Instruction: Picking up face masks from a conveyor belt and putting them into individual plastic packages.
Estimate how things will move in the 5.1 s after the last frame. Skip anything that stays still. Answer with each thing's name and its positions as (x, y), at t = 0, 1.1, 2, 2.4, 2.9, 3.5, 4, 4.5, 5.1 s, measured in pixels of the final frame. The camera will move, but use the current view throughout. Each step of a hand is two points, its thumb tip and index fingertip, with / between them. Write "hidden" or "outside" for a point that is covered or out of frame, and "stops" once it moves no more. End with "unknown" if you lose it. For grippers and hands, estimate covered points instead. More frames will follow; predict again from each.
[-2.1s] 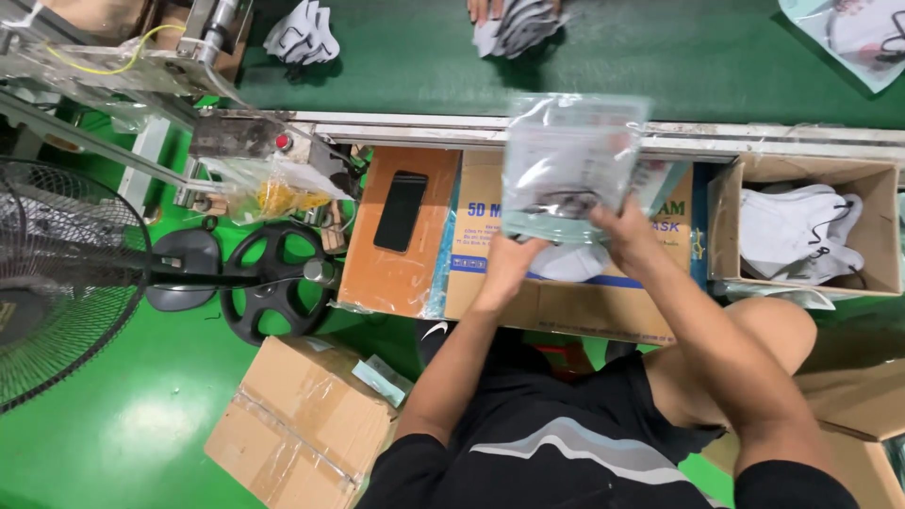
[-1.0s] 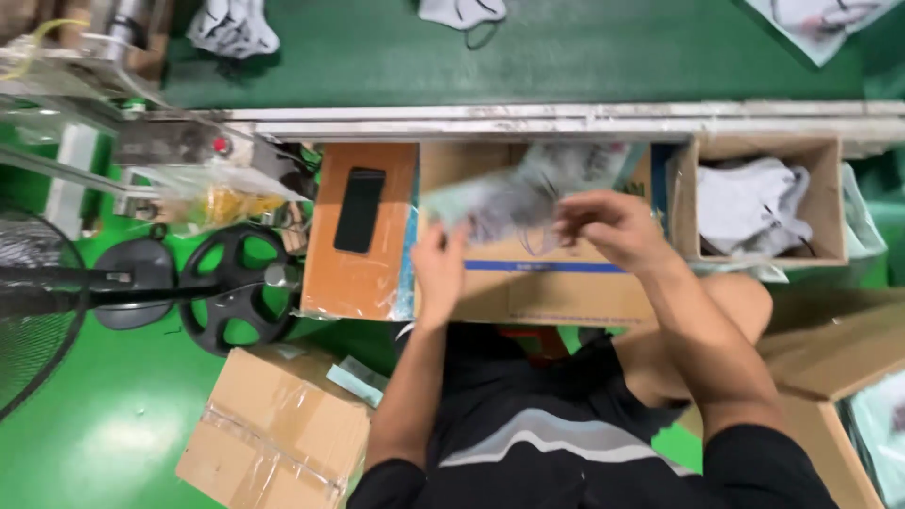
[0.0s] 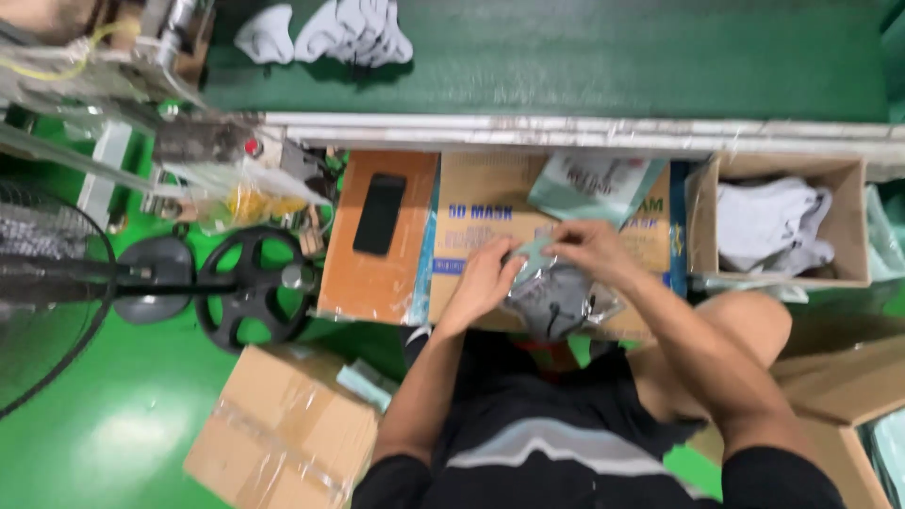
clear and mint plastic mask bag: (554, 286) (560, 233) (787, 66) (787, 66) (787, 66) (787, 66) (787, 66) (787, 66) hidden
stack of white face masks: (552, 298) (569, 244) (795, 51) (795, 51) (795, 51) (795, 51) (795, 51) (795, 51) hidden
stack of white face masks: (353, 34) (353, 34) (353, 34) (353, 34) (360, 26) (491, 161) (502, 237) (497, 245) (516, 226)
left hand: (521, 255)/(519, 241) (514, 240)/(495, 240) (585, 507)/outside (528, 174)/(528, 129) (409, 63)/(371, 2) (500, 183)/(514, 166) (505, 267)/(477, 206) (500, 258)/(483, 224) (501, 234)/(502, 234)
right hand: (547, 249)/(548, 244) (582, 199)/(584, 195) (653, 168)/(660, 155) (577, 234)/(589, 193) (575, 244)/(598, 182) (553, 226)/(580, 166) (512, 265)/(526, 202) (504, 271)/(508, 207) (599, 238)/(596, 227)

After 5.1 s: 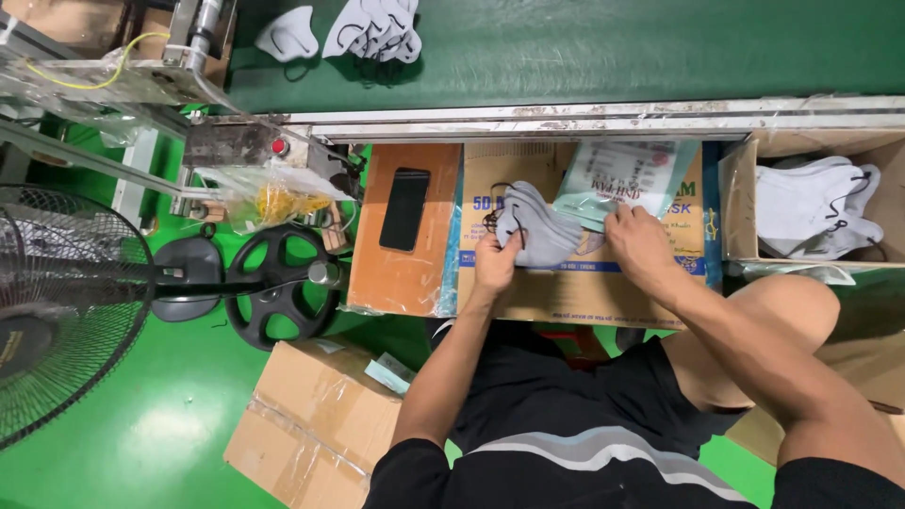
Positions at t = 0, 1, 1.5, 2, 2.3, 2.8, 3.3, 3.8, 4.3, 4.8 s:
clear and mint plastic mask bag: (617, 180) (581, 189) (582, 169) (612, 141) (614, 145) (606, 156) (565, 254) (597, 243) (579, 243) (582, 257)
stack of white face masks: (536, 226) (572, 256) (581, 245) (608, 154) (612, 152) (611, 156) (574, 260) (600, 261) (584, 262) (586, 268)
left hand: (521, 235)/(522, 234) (559, 246)/(557, 239) (568, 241)/(561, 229) (535, 208)/(552, 213) (551, 213)/(546, 208) (559, 203)/(558, 189) (560, 271)/(563, 263) (564, 268)/(565, 246) (535, 245)/(524, 217) (536, 237)/(531, 240)
right hand: (622, 238)/(618, 227) (598, 216)/(604, 209) (585, 229)/(577, 205) (586, 210)/(587, 195) (592, 209)/(592, 189) (573, 223)/(569, 208) (595, 248)/(612, 227) (607, 247)/(608, 235) (620, 223)/(620, 211) (619, 223)/(623, 217)

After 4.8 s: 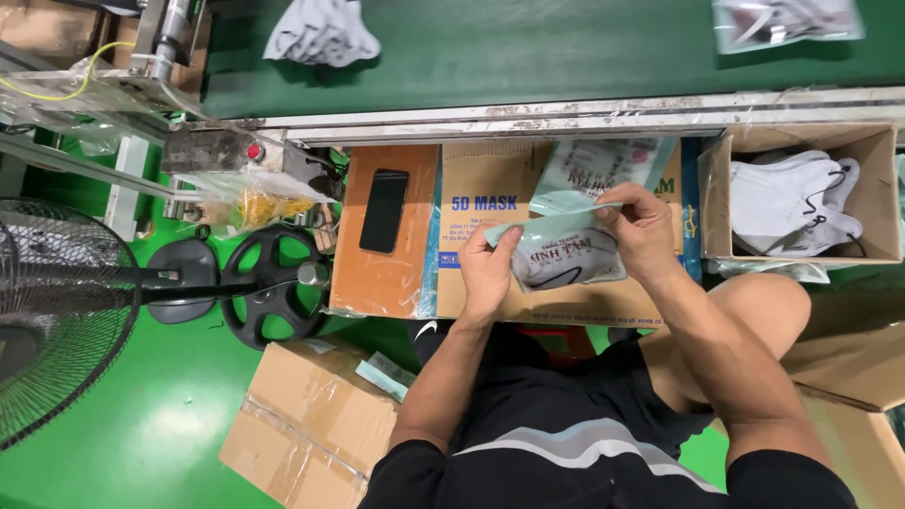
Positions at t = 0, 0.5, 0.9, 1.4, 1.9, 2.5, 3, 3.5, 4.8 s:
clear and mint plastic mask bag: (563, 246) (570, 276) (567, 272) (569, 264) (684, 145) outside stops
stack of white face masks: (566, 257) (569, 284) (567, 282) (570, 274) (680, 150) outside stops
stack of white face masks: (321, 31) (321, 31) (321, 31) (321, 31) (321, 31) (385, 2) (541, 108) (516, 191) (498, 224)
left hand: (518, 229)/(514, 231) (543, 258)/(539, 244) (540, 257)/(535, 246) (529, 255)/(524, 251) (449, 143)/(424, 132) (404, 42)/(392, 6) (540, 208)/(560, 186) (392, 50)/(373, 26) (514, 248)/(496, 210)
right hand: (600, 211)/(603, 205) (575, 248)/(573, 242) (573, 248)/(570, 242) (580, 240)/(580, 234) (746, 161)/(731, 142) (690, 157)/(705, 136) (552, 221)/(576, 167) (547, 236)/(544, 207) (513, 268)/(530, 193)

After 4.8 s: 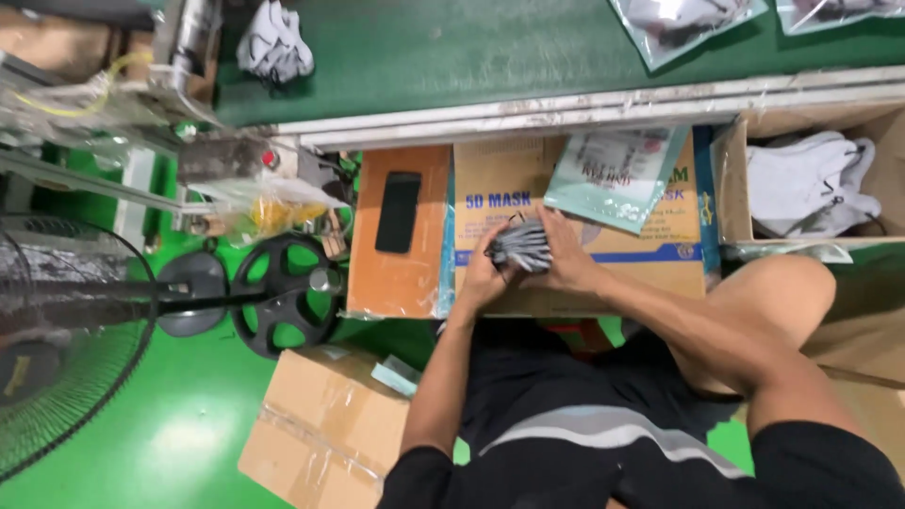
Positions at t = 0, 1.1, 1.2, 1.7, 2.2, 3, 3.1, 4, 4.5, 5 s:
clear and mint plastic mask bag: (615, 174) (612, 172) (606, 174) (597, 188) (621, 151) (542, 167) (513, 185) (594, 270) (592, 279) (605, 284)
stack of white face masks: (520, 246) (557, 240) (572, 231) (583, 255) (614, 220) (561, 171) (532, 183) (611, 281) (606, 286) (639, 277)
left hand: (522, 261)/(503, 224) (531, 243)/(541, 229) (544, 234)/(555, 220) (559, 247)/(556, 240) (572, 228)/(562, 209) (500, 197)/(502, 183) (491, 213)/(496, 201) (567, 248)/(560, 238) (563, 259)/(556, 251) (557, 267)/(554, 262)
right hand: (522, 281)/(537, 206) (593, 223)/(589, 218) (584, 228)/(583, 219) (594, 214)/(593, 203) (622, 212)/(618, 171) (566, 275)/(557, 260) (582, 267)/(573, 254) (588, 242)/(584, 241) (583, 250)/(583, 247) (587, 252)/(585, 249)

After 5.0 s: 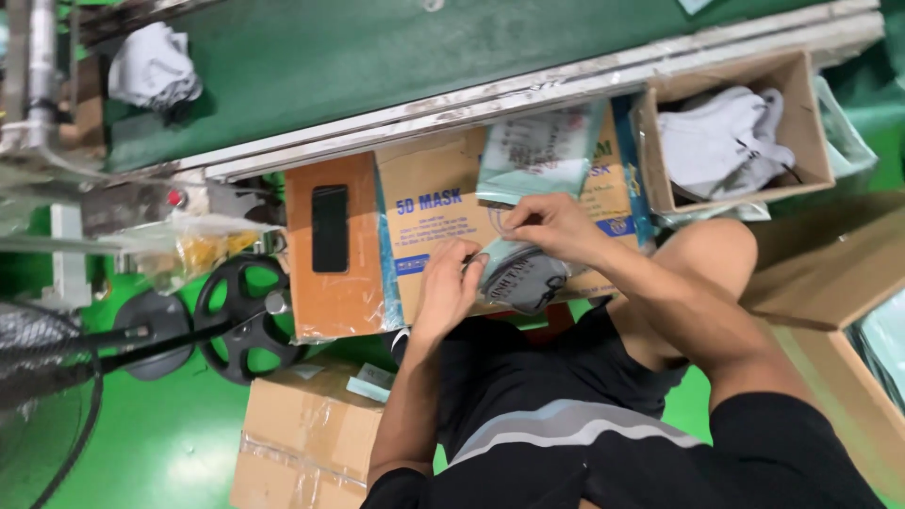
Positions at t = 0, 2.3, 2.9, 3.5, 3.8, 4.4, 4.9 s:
clear and mint plastic mask bag: (522, 273) outside stops
stack of white face masks: (526, 280) hidden hidden hidden hidden hidden outside
clear and mint plastic mask bag: (537, 156) (537, 156) (537, 156) (537, 156) (533, 155) (507, 170) (448, 189)
stack of white face masks: (153, 66) (261, 71) (493, 233) (444, 221) (435, 210) (505, 218) (489, 255)
left hand: (480, 257)/(476, 253) (293, 52)/(295, 50) (489, 264)/(452, 203) (450, 239)/(433, 226) (424, 225)/(416, 210) (493, 220)/(506, 212) (475, 242)/(475, 235)
right hand: (511, 235)/(510, 232) (609, 131)/(610, 122) (506, 232)/(499, 210) (496, 222)/(494, 181) (555, 188)/(550, 180) (521, 210)/(523, 198) (494, 236)/(486, 226)

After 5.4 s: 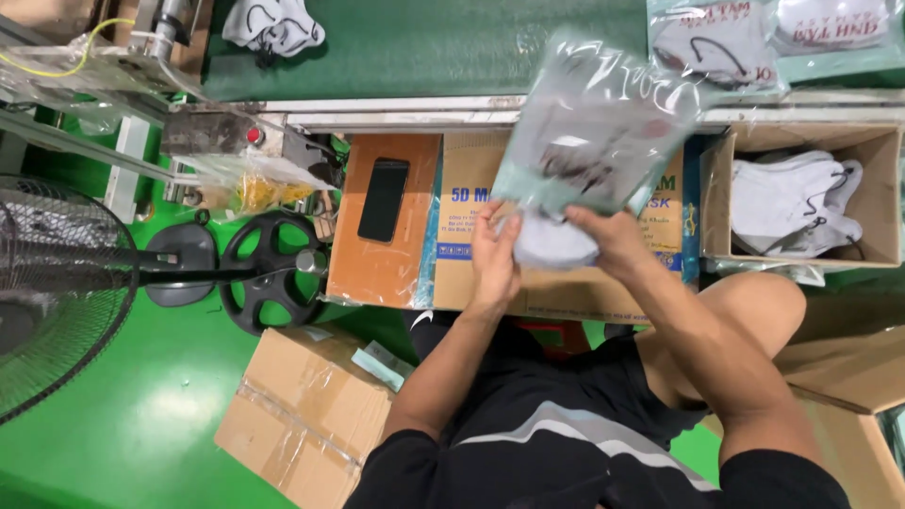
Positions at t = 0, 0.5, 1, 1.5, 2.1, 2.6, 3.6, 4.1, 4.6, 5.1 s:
clear and mint plastic mask bag: (597, 130) (605, 136) hidden hidden (550, 293) (562, 261) (577, 297) (568, 295) (567, 284) (571, 288)
stack of white face masks: (563, 215) (595, 150) hidden hidden (548, 302) (563, 275) (572, 302) (566, 298) (569, 287) (569, 294)
left hand: (522, 221)/(511, 199) (521, 209)/(549, 204) (432, 215)/(433, 210) (421, 244)/(423, 255) (530, 290)/(539, 272) (501, 252)/(482, 229) (536, 266)/(533, 253) (522, 270)/(522, 265) (517, 263)/(514, 261) (521, 265)/(515, 254)
right hand: (566, 220)/(564, 200) (572, 214)/(573, 200) (544, 241)/(539, 204) (548, 241)/(540, 213) (571, 265)/(559, 237) (586, 229)/(580, 221) (574, 256)/(558, 248) (567, 255)/(560, 248) (576, 236)/(578, 230) (568, 253)/(565, 246)

